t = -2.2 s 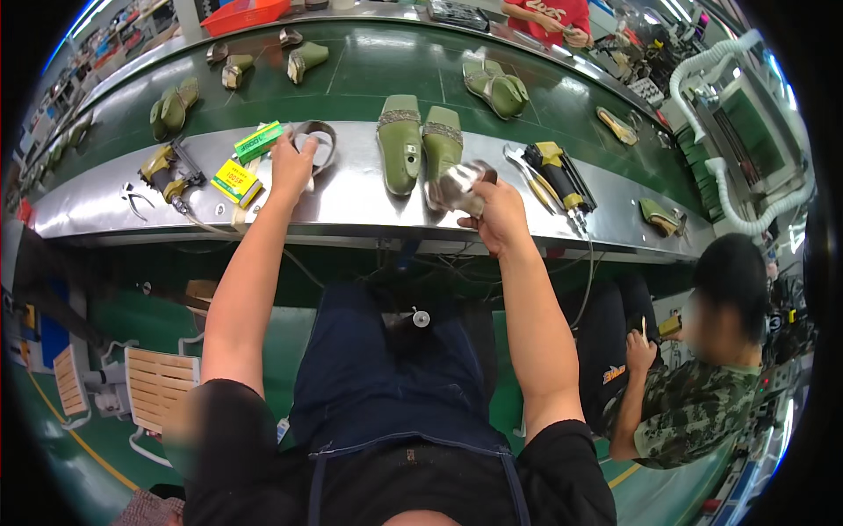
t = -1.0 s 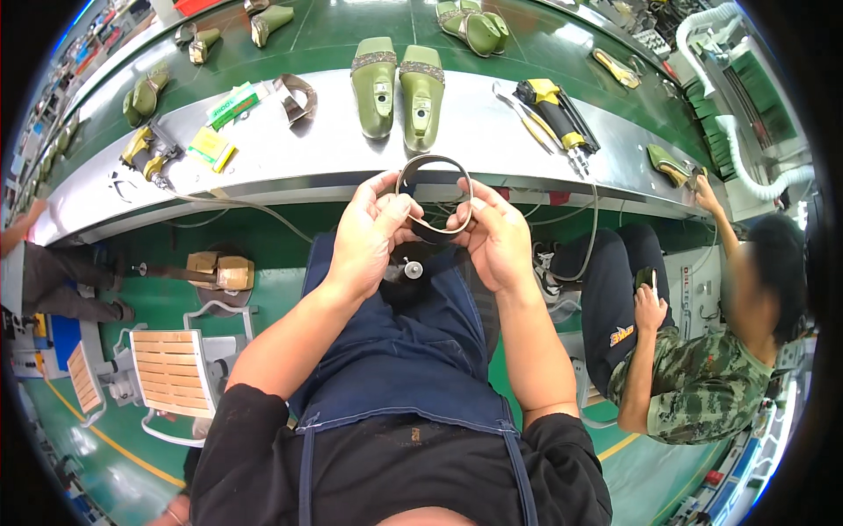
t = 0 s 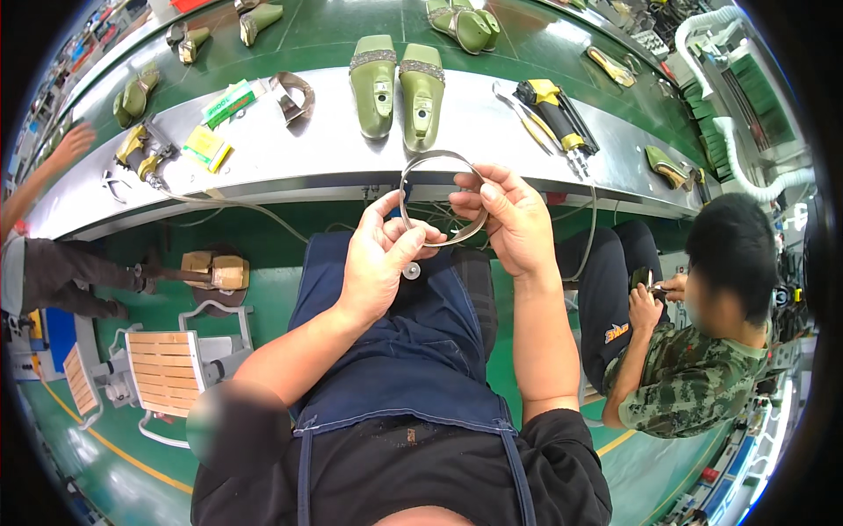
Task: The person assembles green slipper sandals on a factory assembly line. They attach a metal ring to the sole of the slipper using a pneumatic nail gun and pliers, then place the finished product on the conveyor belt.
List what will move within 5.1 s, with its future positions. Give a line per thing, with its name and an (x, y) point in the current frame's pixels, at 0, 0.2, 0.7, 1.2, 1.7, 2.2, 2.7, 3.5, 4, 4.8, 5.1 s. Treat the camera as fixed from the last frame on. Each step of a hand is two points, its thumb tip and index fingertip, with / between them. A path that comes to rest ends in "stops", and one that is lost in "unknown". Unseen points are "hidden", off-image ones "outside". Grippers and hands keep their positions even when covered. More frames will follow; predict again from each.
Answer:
metallic strap loop: (444, 199) (453, 190) (461, 183) (384, 148) (371, 154) (371, 168) (356, 147) (431, 279) (412, 257) (416, 253) (416, 251)
green shoe last with sandal: (373, 85) (373, 85) (376, 79) (375, 119) (370, 114) (373, 122) (368, 119) (414, 315) (412, 306) stops
left hand: (420, 225)/(401, 195) (422, 222)/(404, 187) (398, 120)/(356, 90) (383, 185)/(357, 147) (371, 130)/(387, 104) (368, 131)/(379, 106) (362, 157)/(358, 109) (430, 320)/(413, 304) (417, 284)/(424, 293) (411, 245)/(418, 246) (412, 253)/(413, 241)
right hand: (486, 185)/(474, 165) (498, 181)/(480, 167) (500, 181)/(486, 164) (410, 128)/(405, 115) (392, 129)/(381, 108) (357, 206)/(366, 200) (357, 167)/(393, 124) (434, 284)/(436, 275) (408, 252)/(424, 262) (427, 255)/(427, 250) (430, 252)/(431, 245)

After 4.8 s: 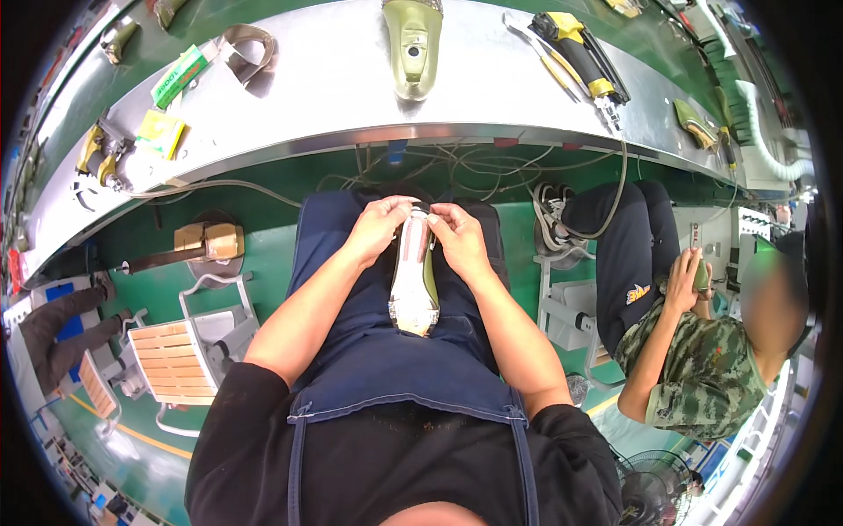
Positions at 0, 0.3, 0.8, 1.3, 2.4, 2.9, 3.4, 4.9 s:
yellow-handled pliers: (545, 55) (545, 55) (545, 55) (545, 55) (545, 55) (545, 55) (545, 55) (463, 261)
left hand: (410, 207)/(420, 205) (412, 216)/(413, 200) (407, 220)/(408, 205) (409, 217)/(409, 202) (416, 207)/(416, 204) (422, 274)/(423, 259) (418, 274)/(420, 264) (425, 282)/(399, 225)
right hand: (430, 216)/(430, 209) (433, 214)/(435, 204) (432, 220)/(433, 207) (429, 221)/(426, 203) (425, 211)/(429, 206) (417, 248)/(420, 251) (409, 251)/(413, 267) (463, 273)/(457, 256)

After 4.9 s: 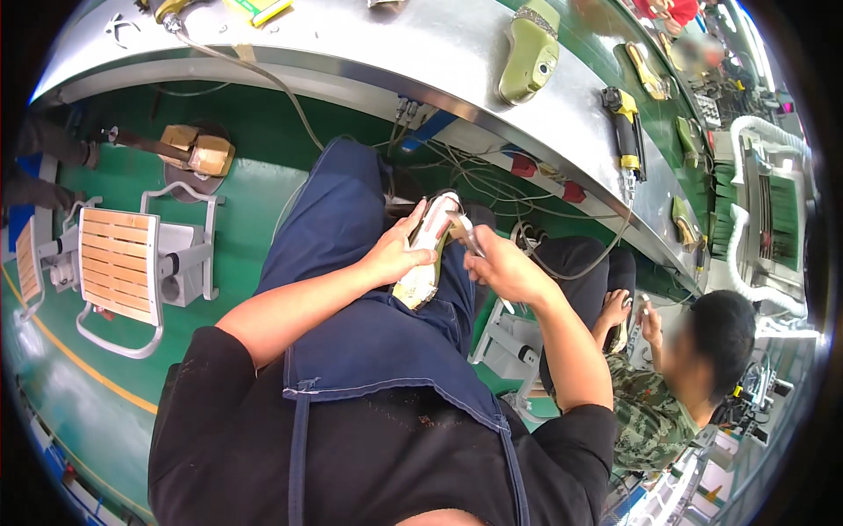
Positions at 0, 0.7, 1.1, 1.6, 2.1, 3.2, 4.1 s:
green shoe last with sandal: (425, 251) (425, 252) (425, 252) (425, 250) (424, 248) (426, 253) (475, 221)
yellow-handled pliers: (477, 251) (452, 235) (449, 235) (449, 239) (482, 271) hidden (472, 262)
left hand: (433, 259)/(421, 200) (433, 258)/(421, 200) (432, 259)/(417, 204) (431, 256)/(420, 203) (434, 215)/(439, 218) (436, 257)/(437, 240) (442, 240)/(449, 196)
right hand: (474, 261)/(471, 246) (456, 250)/(460, 235) (462, 250)/(462, 237) (465, 251)/(465, 244) (456, 257)/(460, 250) (443, 258)/(437, 207) (470, 258)/(462, 243)

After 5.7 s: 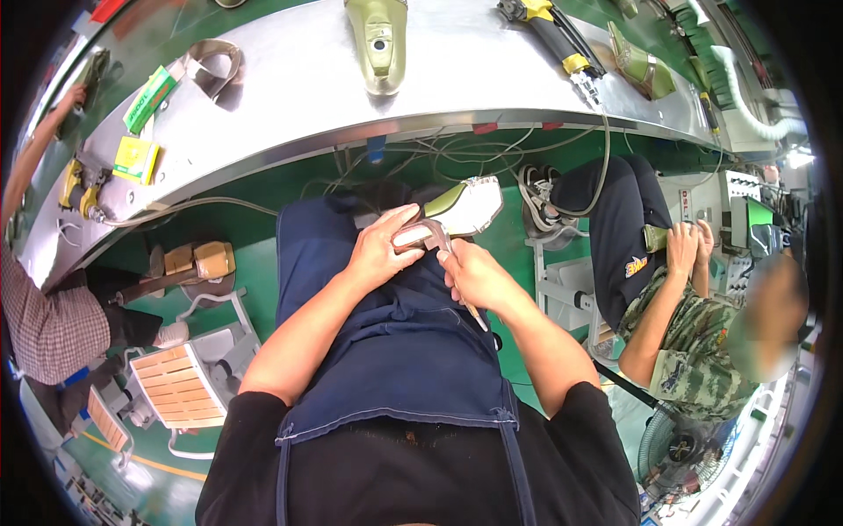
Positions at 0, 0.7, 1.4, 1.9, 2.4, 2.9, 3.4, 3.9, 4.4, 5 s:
green shoe last with sandal: (448, 217) (449, 223) (447, 224) (448, 218) (449, 222) (447, 218) (444, 218) (451, 217) (442, 211) (442, 194)
yellow-handled pliers: (452, 266) (439, 274) (433, 281) (450, 273) (433, 277) (527, 235) hidden hidden hidden hidden
yellow and black pneumatic nail gun: (553, 32) (553, 32) (553, 32) (553, 32) (553, 32) (553, 32) (552, 22) (546, 192) (466, 275) (471, 241)
left hand: (419, 255)/(415, 206) (415, 260)/(417, 212) (412, 261)/(426, 226) (417, 254)/(427, 221) (415, 260)/(427, 226) (418, 255)/(427, 225) (414, 259)/(423, 228) (420, 257)/(428, 224) (418, 251)/(427, 216) (424, 242)/(431, 211)
right hand: (442, 254)/(447, 267) (432, 267)/(434, 283) (429, 266)/(424, 280) (441, 262)/(442, 274) (430, 266)/(424, 280) (520, 229)/(520, 231) (538, 29)/(560, 17) (528, 219)/(534, 204) (455, 307)/(463, 288) (458, 270)/(472, 261)

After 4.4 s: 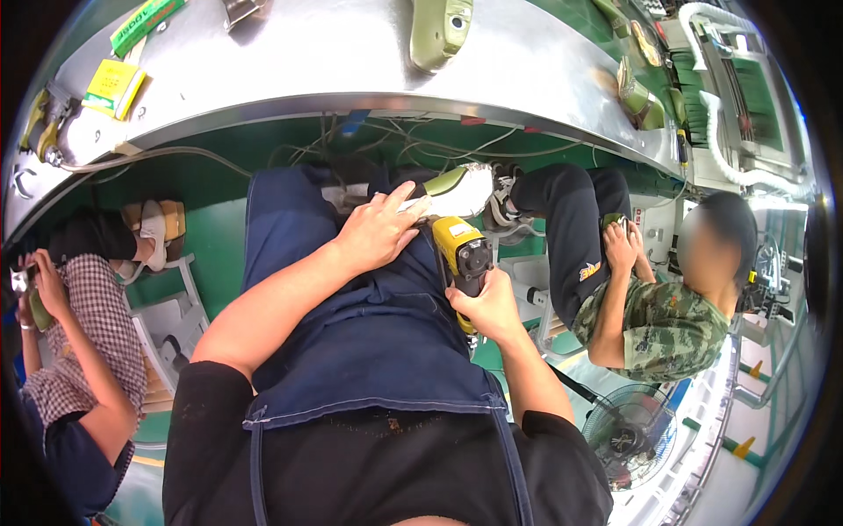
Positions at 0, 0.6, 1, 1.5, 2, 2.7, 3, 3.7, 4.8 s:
metallic strap loop: hidden hidden hidden hidden (400, 205) (404, 199) (436, 240) (460, 294) (435, 251)
green shoe last with sandal: (441, 196) (440, 177) (433, 181) (425, 193) (427, 237) (434, 236) (440, 207) (484, 247) (430, 279)
yellow and black pneumatic nail gun: (464, 263) (472, 230) (465, 232) (466, 243) (571, 66) (561, 54) stops
left hand: (410, 233)/(425, 199) (415, 224)/(428, 194) (410, 229)/(424, 200) (402, 238)/(417, 210) (397, 218)/(375, 169) (435, 224)/(432, 217) (454, 247)/(429, 154) (461, 245)/(485, 157) (438, 291)/(421, 202)
right hand: (450, 293)/(456, 275) (457, 257)/(467, 249) (450, 262)/(455, 245) (453, 265)/(456, 257) (564, 80)/(590, 68) (509, 103)/(518, 79) (480, 219)/(478, 198) (469, 298)/(501, 297) (454, 248)/(459, 239)

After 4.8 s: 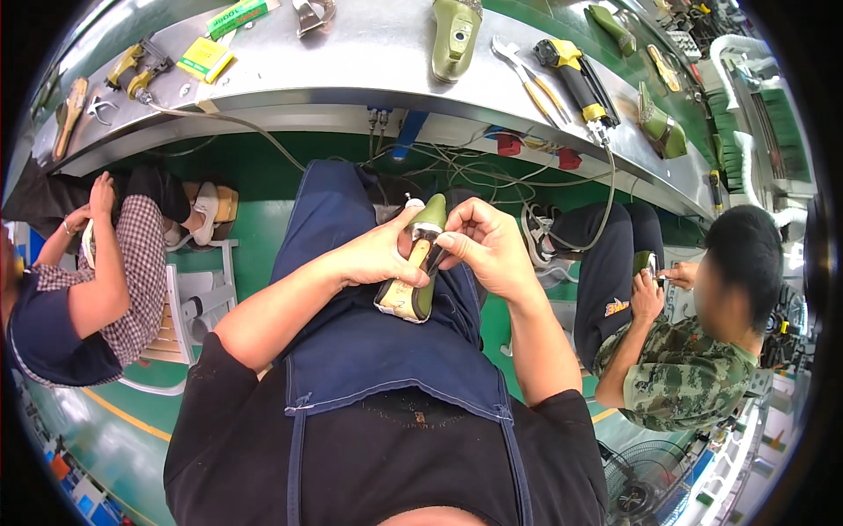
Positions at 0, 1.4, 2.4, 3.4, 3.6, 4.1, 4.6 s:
metallic strap loop: (428, 242) (417, 301) (365, 7) hidden hidden hidden hidden
metallic strap loop: (314, 16) (314, 16) (314, 16) (451, 42) (446, 48) (440, 57) (462, 73)
green shoe last with sandal: (414, 259) (425, 254) (359, 9) outside stops
green shoe last with sandal: (454, 34) (454, 34) (454, 34) (454, 34) (454, 34) (454, 34) (471, 30)
left hand: (427, 280)/(430, 204) (435, 270)/(456, 179) (314, 12)/outside outside (460, 2)/(459, 4) (456, 5)/(456, 7) (486, 51)/(493, 18)
right hand: (440, 235)/(448, 229) (424, 240)/(454, 174) (355, 52)/(404, 16) (465, 78)/(468, 64) (459, 89)/(461, 74) (449, 82)/(487, 52) (468, 64)/(495, 36)

